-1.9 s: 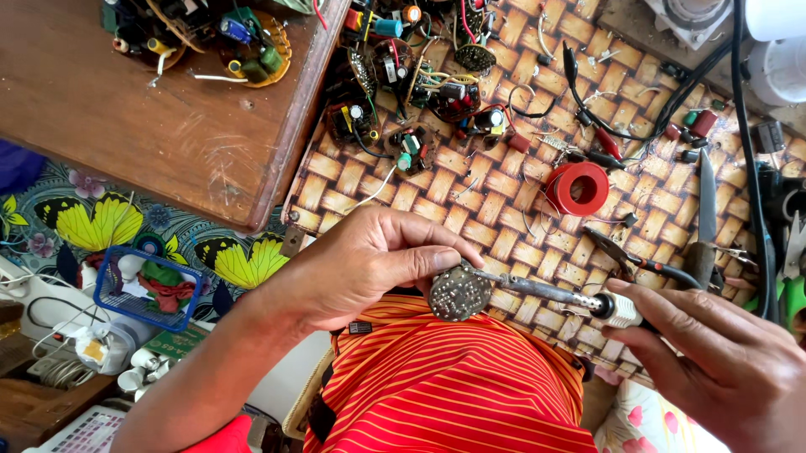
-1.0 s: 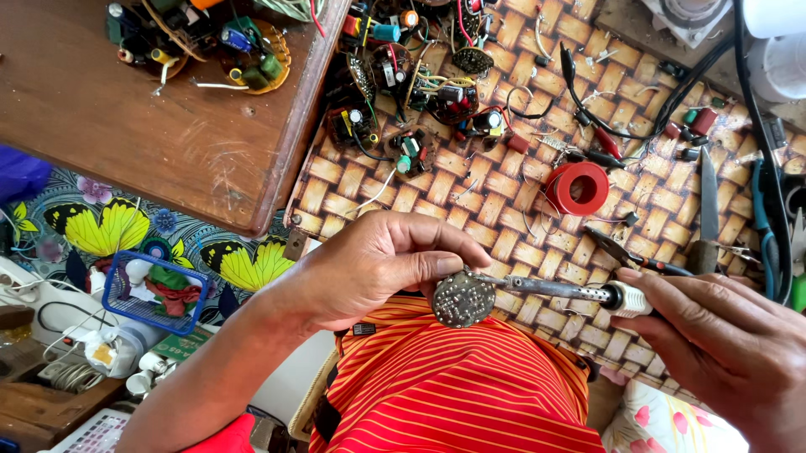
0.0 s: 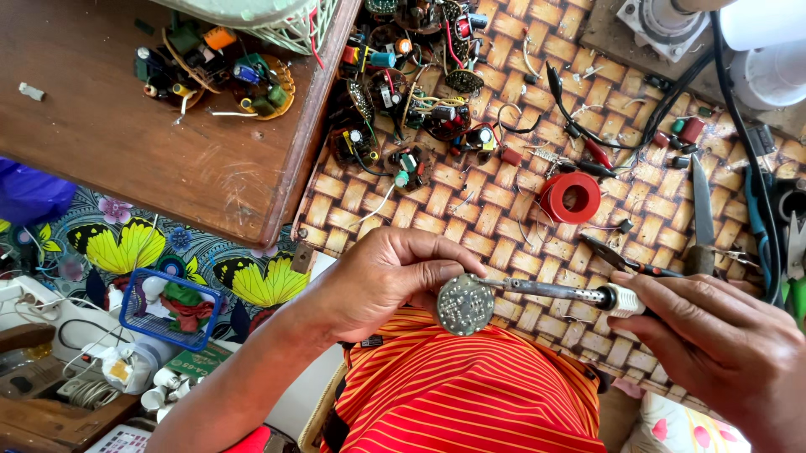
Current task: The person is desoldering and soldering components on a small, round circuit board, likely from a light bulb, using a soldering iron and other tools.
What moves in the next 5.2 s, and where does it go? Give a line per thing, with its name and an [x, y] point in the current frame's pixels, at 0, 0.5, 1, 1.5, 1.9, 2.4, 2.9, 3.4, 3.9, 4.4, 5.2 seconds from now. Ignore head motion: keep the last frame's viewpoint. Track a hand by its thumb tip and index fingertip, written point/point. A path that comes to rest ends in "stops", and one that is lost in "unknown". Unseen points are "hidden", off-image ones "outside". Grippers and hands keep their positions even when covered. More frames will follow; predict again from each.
small round circuit board: [465, 305] [471, 308] [482, 299] [494, 279] [492, 267] [494, 255] [494, 248] [493, 250] [488, 240] [486, 233] [486, 226]
soldering iron with white collar: [594, 296] [599, 301] [600, 314] [597, 314] [595, 314] [584, 314] [580, 313] [582, 312] [577, 309] [572, 305] [567, 300]
left hand: [464, 272]/[481, 273] [458, 276]/[475, 272] [457, 277]/[467, 268] [460, 273]/[461, 263] [459, 268]/[457, 259] [459, 265]/[453, 261] [458, 260]/[450, 254] [460, 271]/[450, 265] [457, 257]/[450, 252] [455, 244]/[448, 234] [452, 247]/[448, 237]
right hand: [614, 320]/[627, 284] [623, 327]/[632, 288] [625, 341]/[631, 298] [621, 340]/[632, 298] [613, 340]/[633, 303] [599, 335]/[622, 300] [599, 334]/[617, 296] [597, 328]/[622, 300] [592, 325]/[618, 302] [589, 323]/[610, 295] [577, 321]/[601, 292]

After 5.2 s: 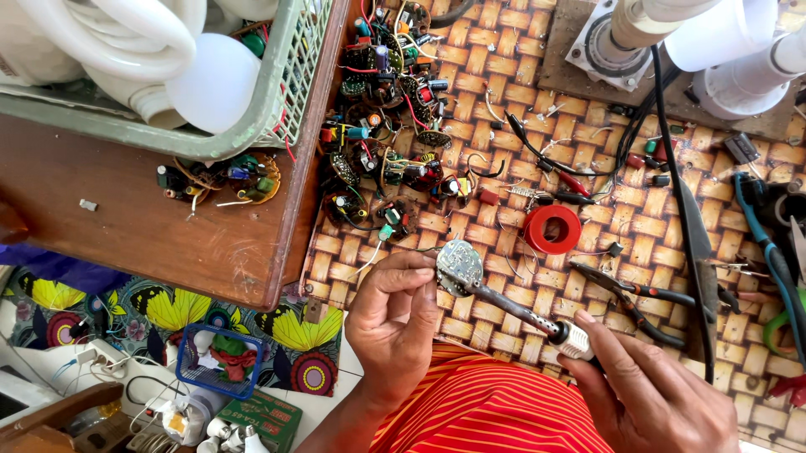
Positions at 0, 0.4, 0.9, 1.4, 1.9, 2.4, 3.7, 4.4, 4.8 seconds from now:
small round circuit board: [458, 267] [463, 257] [466, 253] [469, 249] [475, 250] [501, 288] [567, 334] [533, 334] [475, 309]
soldering iron with white collar: [554, 328] [555, 321] [553, 316] [554, 311] [556, 308] [610, 287] [621, 298] [609, 300] [644, 332]
left hand: [430, 290]/[425, 281] [437, 277]/[438, 261] [438, 271]/[443, 255] [446, 267]/[447, 242] [450, 262]/[458, 241] [465, 289]/[458, 270] [565, 357]/[561, 311] [556, 352]/[535, 301] [489, 330]/[481, 274]
right hand: [567, 348]/[586, 318] [573, 344]/[585, 311] [570, 337]/[582, 304] [572, 335]/[585, 304] [571, 334]/[587, 304] [624, 326]/[640, 277] [594, 346]/[587, 328] [623, 339]/[589, 319] [651, 359]/[673, 314]

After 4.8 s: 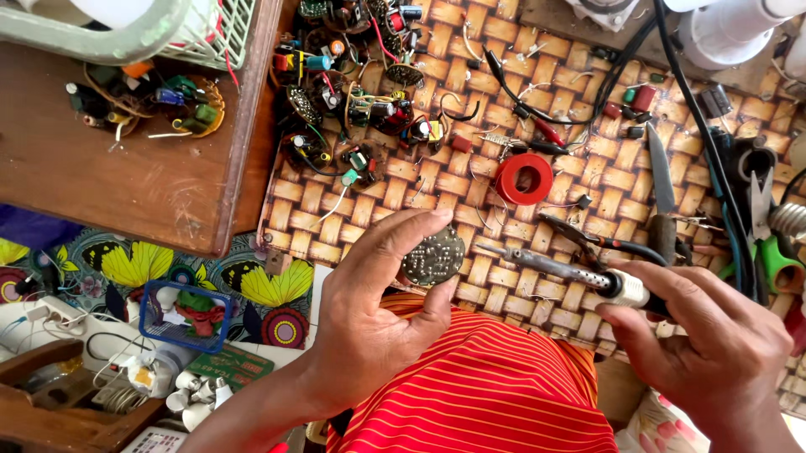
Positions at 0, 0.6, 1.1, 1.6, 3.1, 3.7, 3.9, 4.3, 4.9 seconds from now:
small round circuit board: [433, 255] [427, 261] [427, 272] [426, 272] [431, 269] [434, 265] stops
soldering iron with white collar: [598, 281] [582, 279] [582, 283] [586, 280] [591, 271] stops
left hand: [447, 277]/[440, 218] [443, 281]/[433, 221] [427, 296]/[441, 236] [429, 292]/[445, 238] [430, 296]/[455, 244] [432, 295]/[455, 239] [434, 296]/[454, 241] [431, 290]/[455, 239] [434, 290]/[456, 235]
right hand: [602, 306]/[626, 263] [582, 301]/[606, 266] [585, 308]/[615, 272] [594, 307]/[618, 269] [602, 304]/[623, 262] [604, 301]/[627, 259] [603, 300]/[625, 256] [603, 298]/[627, 258] [606, 296]/[632, 259]

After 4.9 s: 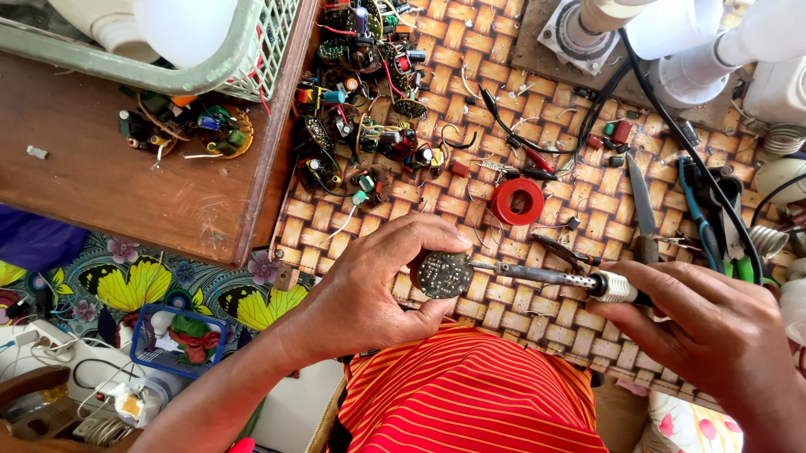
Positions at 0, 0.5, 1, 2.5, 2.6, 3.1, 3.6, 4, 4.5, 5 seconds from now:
soldering iron with white collar: [588, 282] [589, 280] [588, 281] [572, 297] [572, 298] [569, 294] [570, 293] [574, 293] [573, 290] [581, 283]
left hand: [440, 299]/[460, 246] [441, 294]/[461, 244] [442, 292]/[456, 237] [457, 306]/[449, 268] [459, 305]/[446, 268] [456, 304]/[446, 263] [456, 305]/[450, 258] [457, 300]/[449, 251] [455, 298]/[452, 250] [445, 293]/[443, 238]
right hand: [599, 308]/[620, 273] [597, 309]/[622, 273] [593, 308]/[620, 274] [579, 323]/[597, 284] [579, 324]/[598, 287] [577, 323]/[596, 283] [579, 318]/[597, 283] [579, 316]/[601, 283] [574, 313]/[598, 285] [577, 309]/[608, 274]

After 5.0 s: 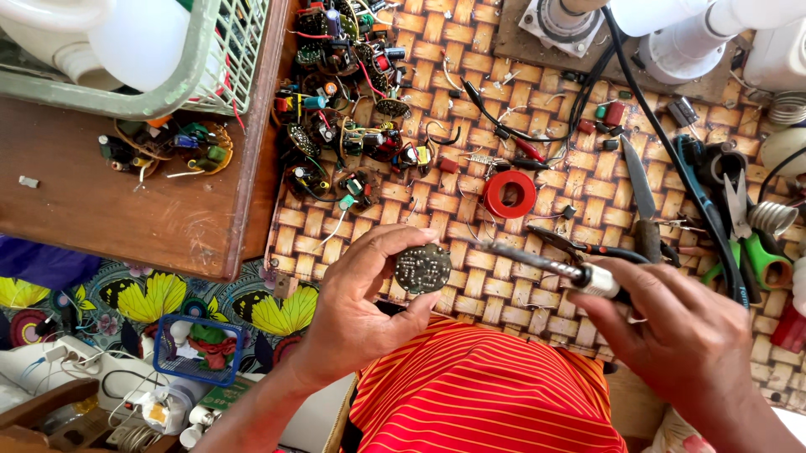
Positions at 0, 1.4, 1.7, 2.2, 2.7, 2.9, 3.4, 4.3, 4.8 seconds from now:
small round circuit board: [422, 268] [482, 285] [420, 265] [406, 263] [409, 262] [410, 258] [414, 260] [422, 266] [420, 263]
soldering iron with white collar: [574, 273] [531, 255] [574, 268] [559, 281] [556, 278] [557, 277] [559, 277] stops
left hand: [433, 293]/[426, 238] [506, 321]/[497, 253] [436, 290]/[419, 231] [425, 280]/[403, 229] [427, 287]/[406, 228] [426, 284]/[408, 225] [434, 286]/[408, 225] [450, 294]/[412, 239] [446, 290]/[411, 236]
right hand: [571, 300]/[602, 263] [516, 290]/[559, 293] [584, 297]/[590, 245] [564, 304]/[572, 265] [561, 302]/[573, 266] [558, 298]/[578, 264] [561, 292]/[580, 259] [561, 296]/[579, 261] [568, 298]/[583, 264]

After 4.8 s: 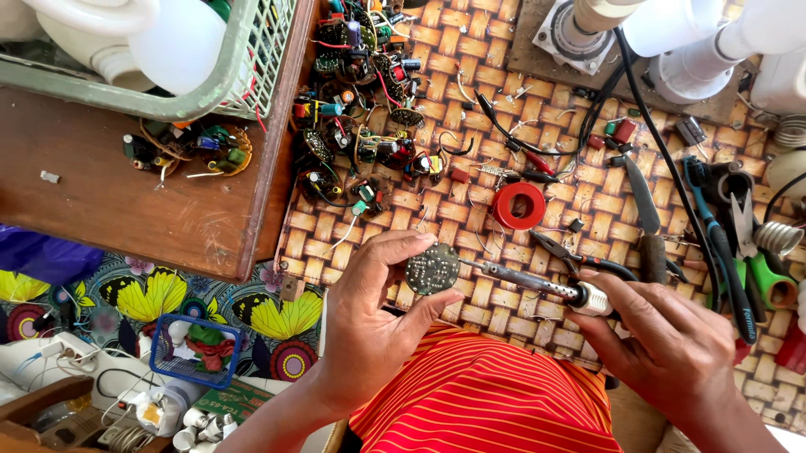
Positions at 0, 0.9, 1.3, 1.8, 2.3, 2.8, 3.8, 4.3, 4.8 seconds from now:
small round circuit board: [432, 269] [433, 271] [434, 272] [430, 271] [428, 269] [429, 275] [434, 282] [425, 265] [400, 252]
soldering iron with white collar: [569, 293] [564, 290] [570, 295] [570, 297] [576, 297] [573, 302] [576, 304] [587, 292] [562, 129]
left hand: [457, 296]/[425, 242] [458, 295]/[426, 247] [454, 297]/[433, 242] [446, 291]/[427, 237] [435, 297]/[431, 232] [437, 300]/[433, 238] [445, 295]/[439, 251] [431, 280]/[428, 233] [413, 290]/[399, 216]
right hand: [576, 309]/[592, 275] [572, 308]/[584, 275] [574, 306]/[586, 275] [574, 307]/[586, 278] [579, 309]/[592, 278] [574, 315]/[589, 283] [582, 320]/[601, 282] [594, 307]/[621, 276] [578, 166]/[590, 140]

